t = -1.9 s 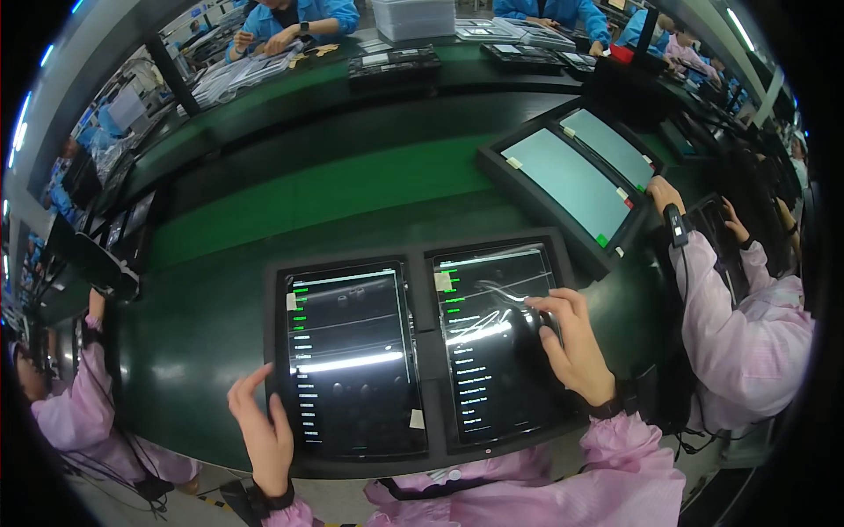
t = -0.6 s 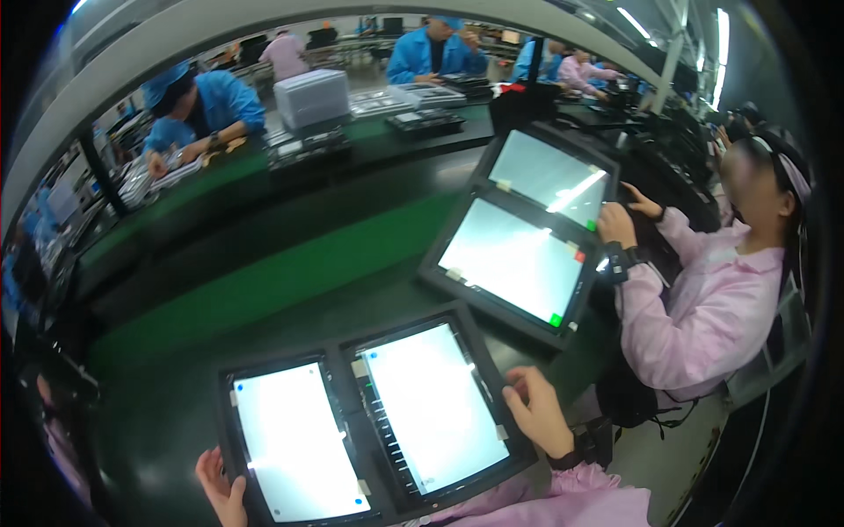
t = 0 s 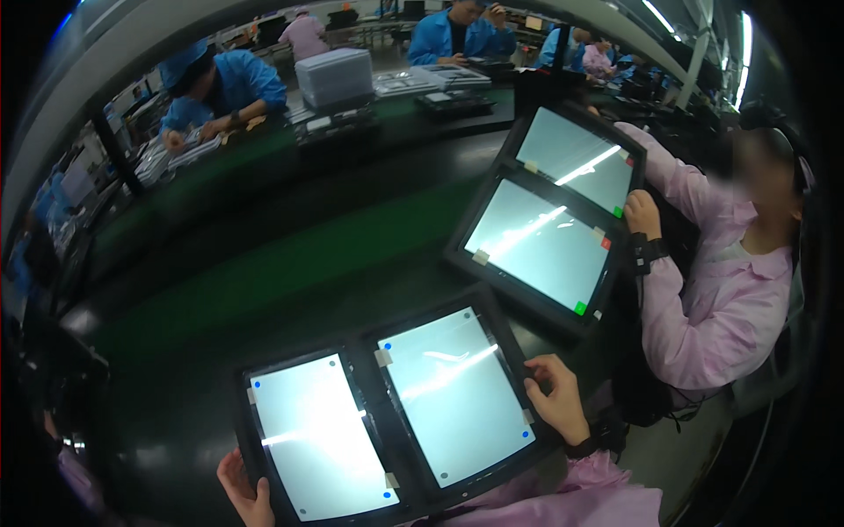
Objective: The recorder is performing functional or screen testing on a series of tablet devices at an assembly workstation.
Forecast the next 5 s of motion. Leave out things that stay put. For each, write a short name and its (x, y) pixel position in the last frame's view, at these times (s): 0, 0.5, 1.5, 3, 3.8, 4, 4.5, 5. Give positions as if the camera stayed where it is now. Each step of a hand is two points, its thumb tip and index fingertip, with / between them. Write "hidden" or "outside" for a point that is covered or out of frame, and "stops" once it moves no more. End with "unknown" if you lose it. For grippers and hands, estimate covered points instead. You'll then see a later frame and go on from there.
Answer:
left hand: (263, 479)/(229, 453) (230, 418)/(225, 392) (227, 394)/(224, 366) (355, 507)/(348, 467) (304, 492)/(289, 454) (238, 443)/(223, 411) (226, 389)/(220, 361) (267, 440)/(261, 413)
right hand: (528, 382)/(529, 365) (440, 342)/(419, 317) (378, 339)/(358, 317) (522, 421)/(485, 392) (540, 396)/(520, 376) (516, 372)/(493, 344) (476, 295)/(460, 266) (476, 294)/(459, 269)

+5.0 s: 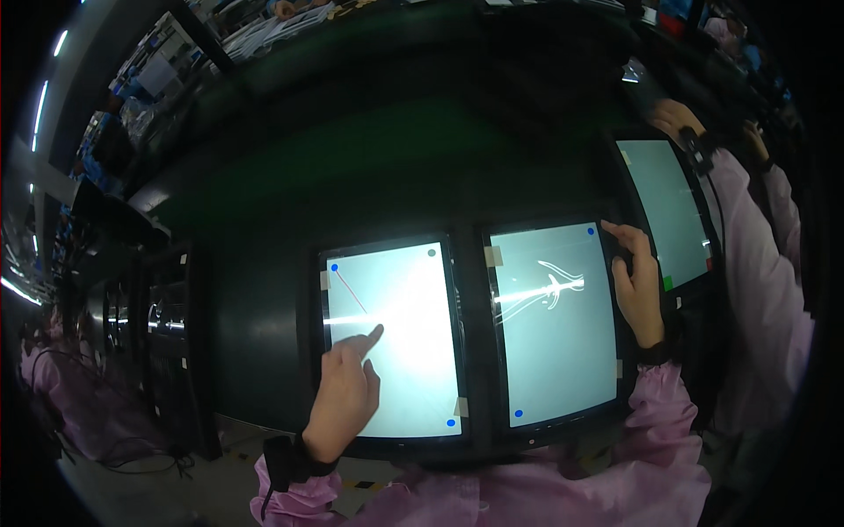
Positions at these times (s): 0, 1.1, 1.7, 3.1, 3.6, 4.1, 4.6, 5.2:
black foam tray with two tablets showing red and green buttons: (683, 208) (683, 208) (683, 208) (683, 208) (680, 234) (681, 234) (684, 264) (663, 286)
left hand: (365, 367)/(368, 338) (403, 418)/(411, 395) (379, 264)/(382, 247) (328, 231)/(332, 208) (569, 174)/(560, 160) (591, 157)/(575, 147) (563, 215)/(539, 196) (459, 371)/(465, 297)
right hand: (623, 261)/(617, 228) (615, 263)/(607, 228) (597, 271)/(591, 236) (619, 270)/(631, 256) (715, 276)/(731, 259) (729, 255)/(738, 241) (683, 363)/(686, 348) (689, 374)/(686, 343)

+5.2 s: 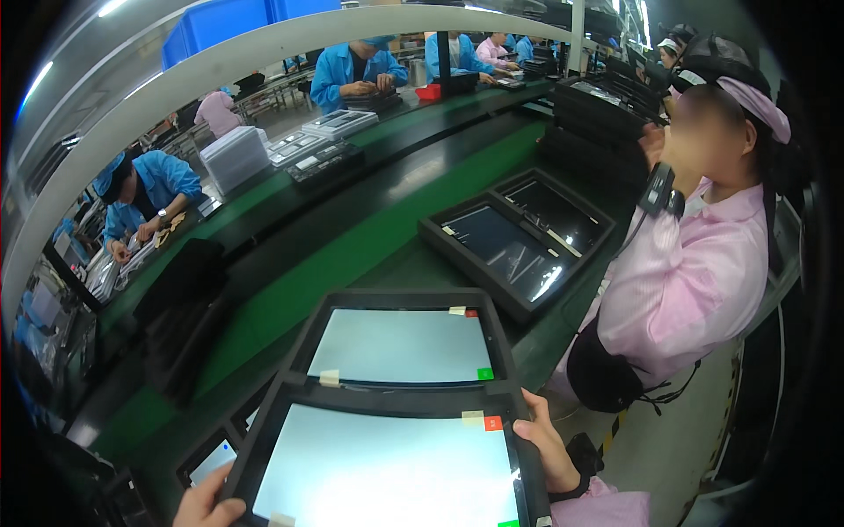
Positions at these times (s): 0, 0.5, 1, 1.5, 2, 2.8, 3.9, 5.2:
black foam tray with two tablets showing red and green buttons: (400, 397) (417, 358) (431, 353) stops
left hand: (246, 505)/(247, 467) (422, 522)/(374, 478) (465, 493)/(448, 460) outside outside (204, 449)/(200, 433) (227, 514)/(224, 500) outside
right hand: (519, 420)/(515, 391) (556, 335)/(532, 337) (484, 434)/(482, 414) (408, 450)/(397, 435) (404, 460)/(394, 447) (336, 383)/(315, 364) (352, 477)/(322, 456) (369, 485)/(345, 466)

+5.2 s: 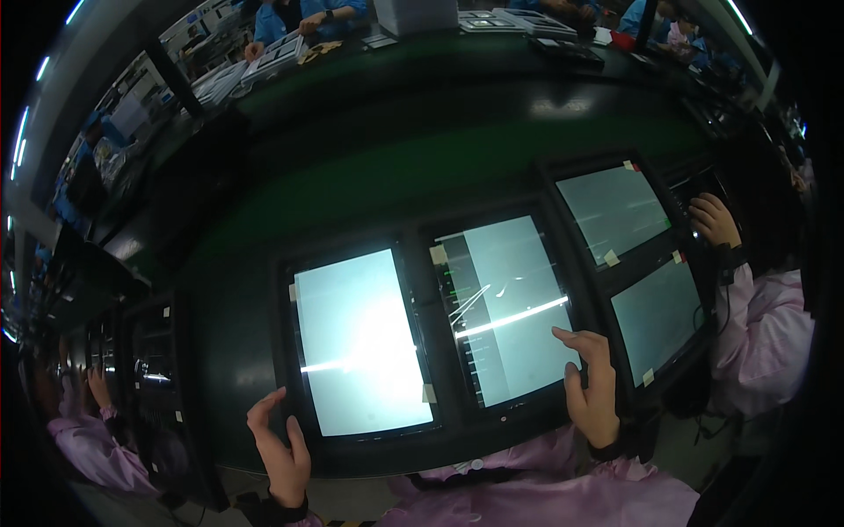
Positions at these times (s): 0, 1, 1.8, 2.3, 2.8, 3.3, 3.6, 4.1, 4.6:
left hand: (290, 422)/(272, 396) (297, 357)/(296, 328) (331, 286)/(336, 258) (289, 310)/(289, 281) (318, 446)/(318, 417) (395, 459)/(391, 425) (393, 413)/(393, 372) (392, 375)/(396, 337) (369, 331)/(373, 289)
right hand: (567, 372)/(560, 342) (522, 311)/(509, 282) (491, 252)/(488, 230) (538, 244)/(535, 228) (581, 383)/(578, 350) (514, 437)/(507, 405) (506, 377)/(497, 339) (485, 364)/(482, 333) (478, 299)/(468, 265)

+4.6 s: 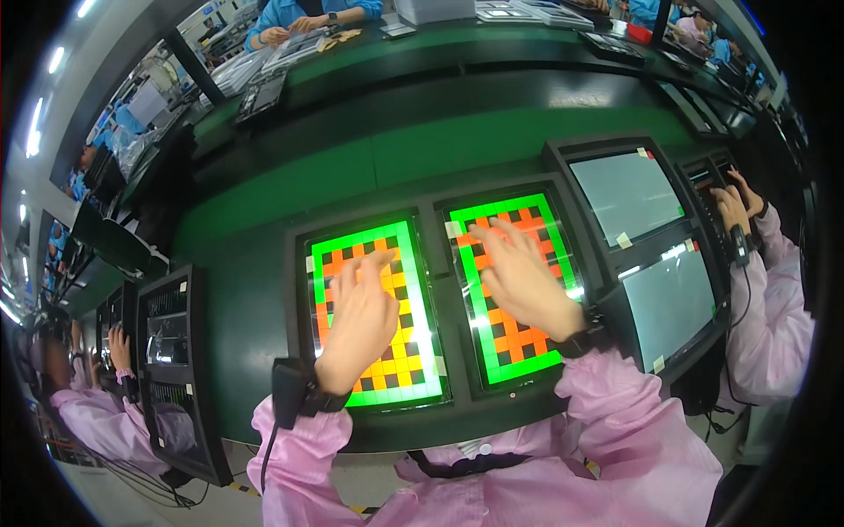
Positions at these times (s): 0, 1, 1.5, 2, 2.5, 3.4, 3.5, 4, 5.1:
left hand: (382, 303)/(387, 260) (374, 364)/(367, 325) (335, 390)/(320, 356) (316, 393)/(308, 365) (329, 440)/(330, 407) (337, 290)/(342, 254) (334, 307)/(339, 269) (328, 300)/(332, 260) (371, 292)/(378, 247)
right hand: (490, 273)/(481, 240) (528, 326)/(522, 288) (567, 338)/(563, 302) (590, 349)/(579, 321) (588, 335)/(574, 307) (528, 345)/(512, 309) (543, 381)/(528, 351) (542, 248)/(523, 216) (574, 371)/(555, 338)

